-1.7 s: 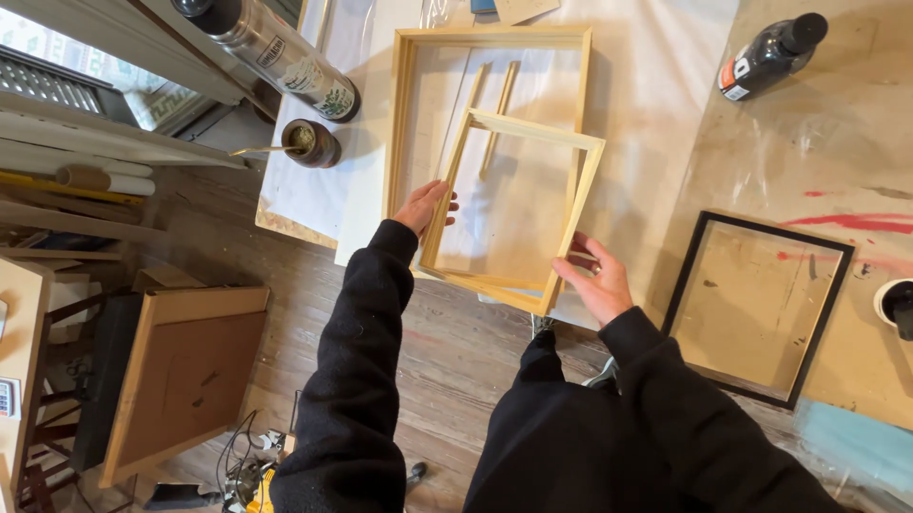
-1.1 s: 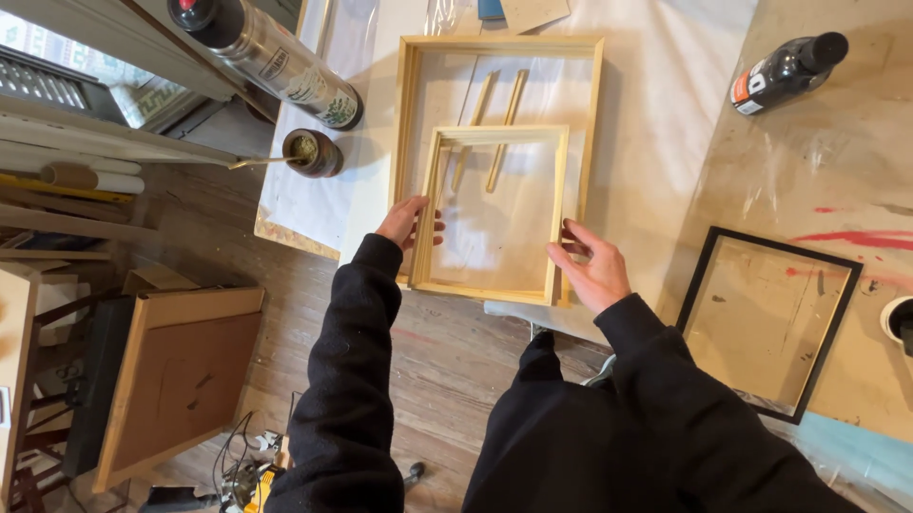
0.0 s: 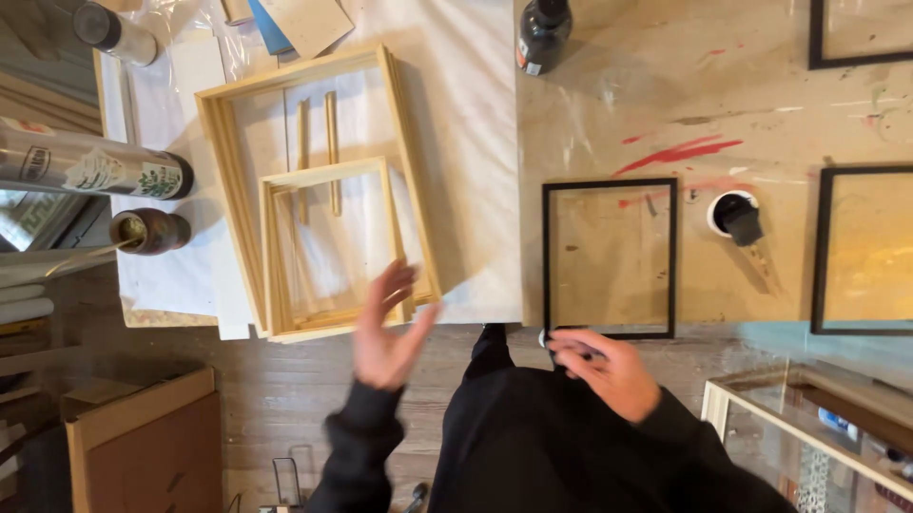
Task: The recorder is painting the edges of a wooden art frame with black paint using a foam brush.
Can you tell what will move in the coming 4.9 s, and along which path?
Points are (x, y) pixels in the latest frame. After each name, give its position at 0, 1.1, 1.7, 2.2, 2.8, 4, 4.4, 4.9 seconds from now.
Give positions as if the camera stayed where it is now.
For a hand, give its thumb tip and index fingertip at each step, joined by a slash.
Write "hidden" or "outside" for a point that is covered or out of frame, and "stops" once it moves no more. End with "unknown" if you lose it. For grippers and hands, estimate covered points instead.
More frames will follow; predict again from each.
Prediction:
black paint bottle: (544, 34) (617, 132) (747, 319) stops
black painted frame: (609, 259) (609, 259) (609, 259) (609, 259) (608, 256) (576, 80) (572, 40) (563, 48)
black bottle cap: (551, 7) (661, 135) (792, 329) (801, 330) stops
left hand: (436, 305)/(401, 258) (603, 125)/(580, 104) (750, 342)/(740, 282) (695, 384)/(670, 360) (543, 361)/(579, 328) (512, 169)/(556, 156) (511, 145)/(552, 138) (636, 189)/(711, 170)
right hand: (567, 356)/(556, 337) (752, 414)/(745, 391) (807, 419)/(800, 395) (783, 413)/(767, 388) (775, 430)/(759, 403) (778, 423)/(765, 395) (771, 413)/(766, 391) outside/(907, 257)

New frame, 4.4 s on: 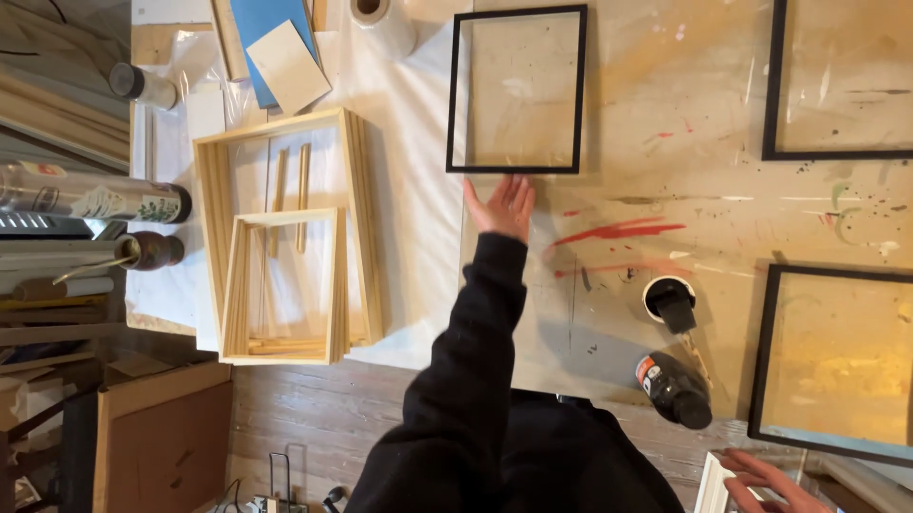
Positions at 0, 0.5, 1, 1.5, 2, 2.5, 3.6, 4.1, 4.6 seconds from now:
left hand: (463, 186)/(513, 177) (516, 252)/(596, 236) (698, 266)/(743, 246) outside/(632, 4) outside outside/(643, 11) (470, 341)/(443, 319) (698, 190)/(690, 169) (672, 185)/(677, 149)
right hand: (730, 477)/(731, 452) (848, 374)/(817, 338) (898, 107)/(802, 81) outside/(872, 352) (886, 406)/(850, 392) outside/(853, 380) outside outside (903, 50)/outside

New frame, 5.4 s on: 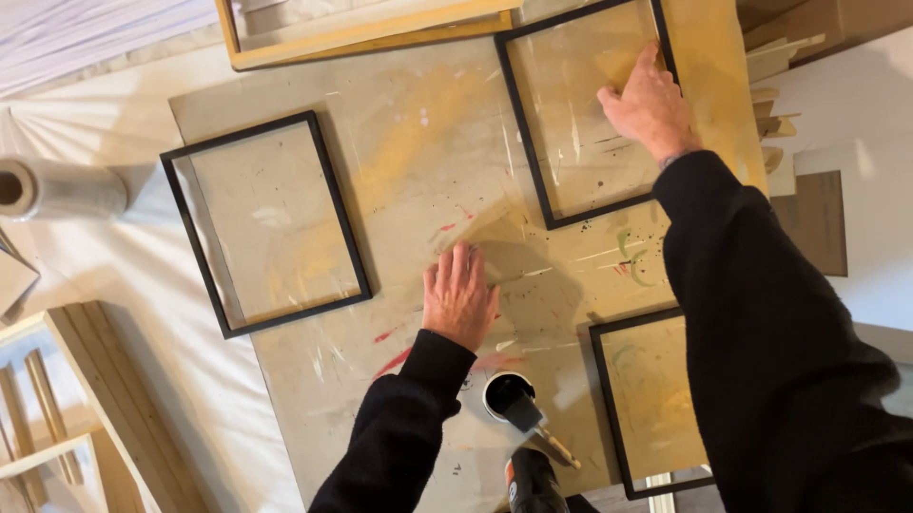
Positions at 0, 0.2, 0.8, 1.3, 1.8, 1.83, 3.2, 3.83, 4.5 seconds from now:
black painted frame: (668, 402) (668, 402) (668, 402) (668, 402) (668, 402) (668, 402) (668, 402) (668, 402) (699, 399)
black painted frame: (596, 108) (595, 107) (619, 100) (608, 118) stops
left hand: (497, 291)/(478, 250) (499, 292)/(479, 248) (504, 289)/(475, 247) (504, 290)/(476, 244) (542, 256)/(533, 232) (544, 258)/(533, 229) (564, 341)/(551, 294) (629, 496)/(623, 459) (667, 491)/(658, 454)
right hand: (607, 91)/(661, 39) (606, 87)/(664, 35) (635, 57)/(684, 18) (644, 104)/(655, 74) (758, 271)/(762, 257) (763, 281)/(765, 266) (808, 459)/(803, 438) (815, 444)/(745, 431) (824, 445)/(761, 450)

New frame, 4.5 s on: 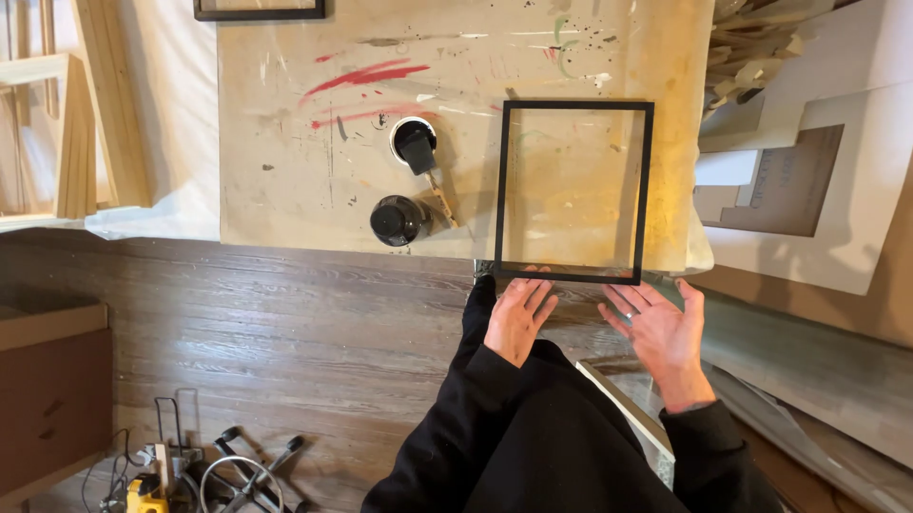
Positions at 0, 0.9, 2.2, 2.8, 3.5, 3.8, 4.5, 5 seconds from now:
black painted frame: (573, 191) (534, 127) outside outside stops
left hand: (519, 287)/(532, 268) (529, 242)/(529, 217) (373, 54)/(383, 62) (360, 24)/(376, 59) (549, 328)/(556, 311) (340, 338)/(326, 305) (412, 234)/(385, 186) (404, 247)/(392, 197)
right hand: (682, 280)/(624, 280) (678, 166)/(614, 180) (615, 72)/(563, 96) (653, 91)/(602, 111) (613, 187)/(588, 187) (434, 281)/(444, 240) (345, 222)/(363, 194) (375, 240)/(341, 227)

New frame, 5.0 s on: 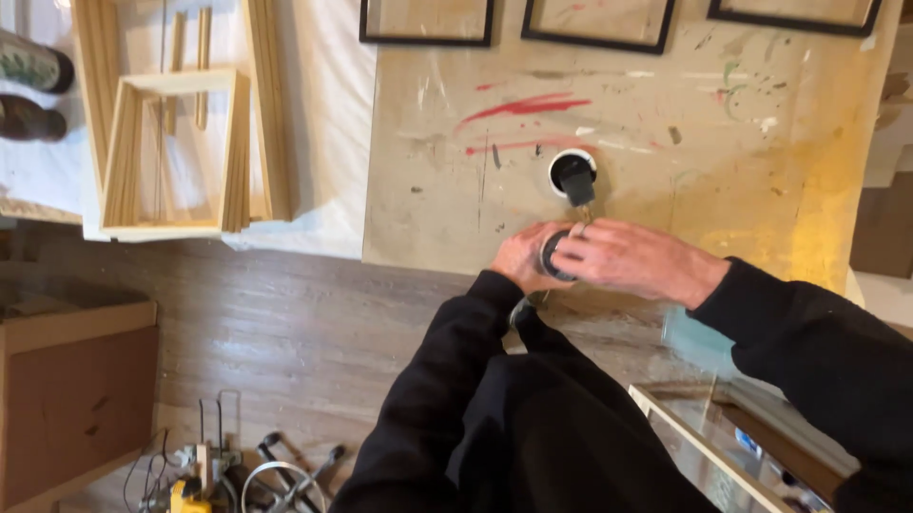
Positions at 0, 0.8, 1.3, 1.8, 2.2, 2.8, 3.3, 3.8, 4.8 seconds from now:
black paint bottle: (559, 255) (548, 253) (553, 249) (546, 252) (524, 214) (525, 172) (526, 170) (527, 172) (539, 161)
black bottle cap: (569, 256) (559, 252) (563, 245) (630, 204) (641, 201) stops
foam brush with wooden handle: (582, 200) (582, 200) (582, 200) (582, 200) (579, 196) (668, 233) (671, 243) stops
left hand: (575, 273)/(572, 225) (561, 276)/(566, 225) (556, 279)/(567, 224) (557, 272)/(552, 219) (537, 235)/(526, 181) (523, 194)/(527, 138) (517, 193)/(528, 135) (517, 193)/(529, 136) (549, 183)/(550, 127)
right hand: (594, 272)/(562, 259) (582, 276)/(564, 267) (593, 268)/(568, 240) (620, 214)/(650, 195) (577, 214)/(587, 201) (671, 253)/(681, 241) (674, 262)/(684, 250) (675, 264)/(681, 255) (673, 254)/(680, 246)

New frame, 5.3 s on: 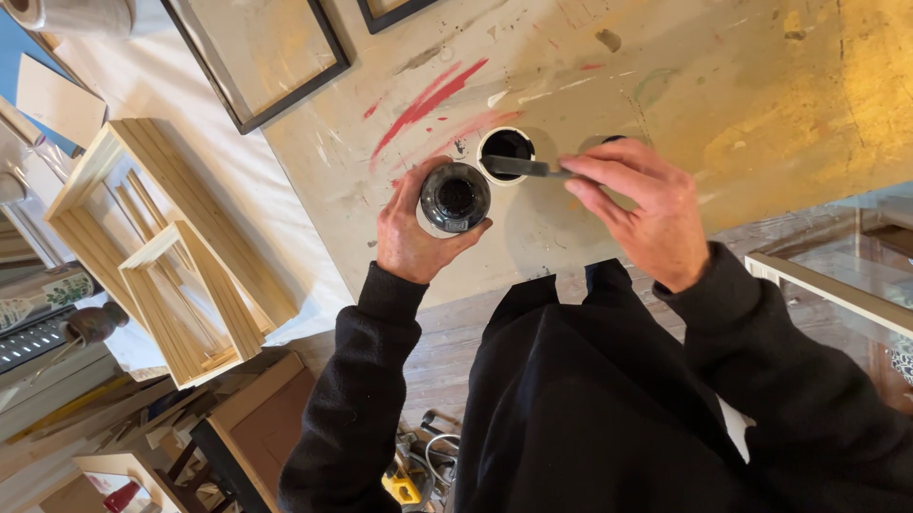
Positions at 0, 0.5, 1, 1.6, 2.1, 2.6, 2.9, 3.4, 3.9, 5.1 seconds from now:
black paint bottle: (452, 200) (454, 203) (455, 213) (496, 264) (525, 255) (525, 254) (516, 258) (529, 257) (528, 259) (535, 251)
black bottle cap: (618, 156) (618, 156) (618, 156) (620, 156) (555, 263) (505, 282) (497, 286) (506, 297) (522, 282) (529, 274)
foam brush with wooden handle: (542, 170) (524, 195) (579, 213) (624, 139) (543, 272) (496, 322) (492, 343) (501, 341) (491, 307) (514, 299)
left hand: (486, 223)/(446, 160) (488, 225)/(445, 162) (488, 234)/(440, 178) (530, 274)/(476, 228) (548, 275)/(499, 226) (545, 264)/(505, 225) (552, 278)/(508, 231) (558, 272)/(510, 229) (560, 274)/(515, 238) (572, 270)/(521, 229)
right hand: (574, 185)/(572, 156) (559, 207)/(553, 181) (612, 226)/(608, 197) (611, 177)/(645, 131) (564, 285)/(568, 247) (544, 306)/(509, 278) (549, 306)/(500, 296) (533, 327)/(503, 274) (518, 305)/(524, 265) (525, 303)/(535, 267)

